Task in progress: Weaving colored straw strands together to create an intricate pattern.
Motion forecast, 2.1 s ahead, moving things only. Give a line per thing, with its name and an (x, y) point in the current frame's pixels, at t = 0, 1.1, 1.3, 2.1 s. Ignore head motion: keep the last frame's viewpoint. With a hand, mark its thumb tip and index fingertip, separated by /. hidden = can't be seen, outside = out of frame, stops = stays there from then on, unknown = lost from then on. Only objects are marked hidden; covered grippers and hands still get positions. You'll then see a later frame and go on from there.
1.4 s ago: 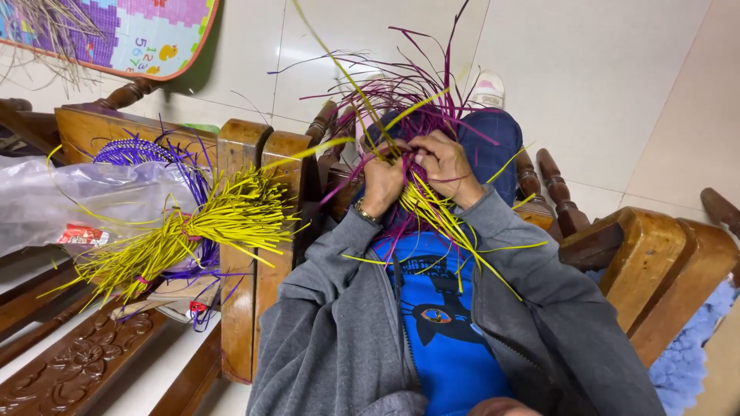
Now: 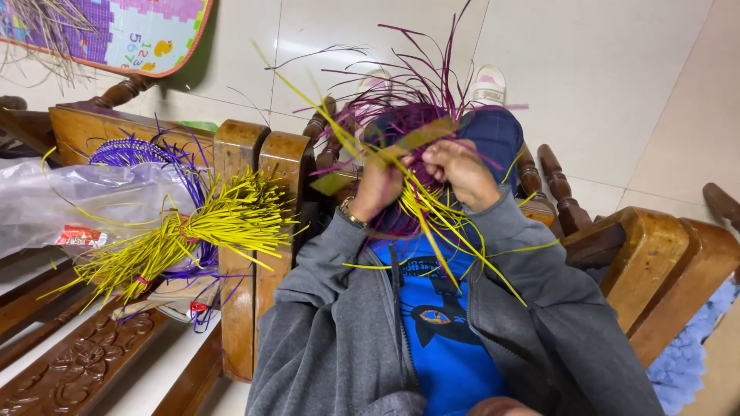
right hand: (425, 153)/(426, 155) (418, 150)/(414, 155) (401, 154)/(399, 158) (443, 249)/(425, 228)

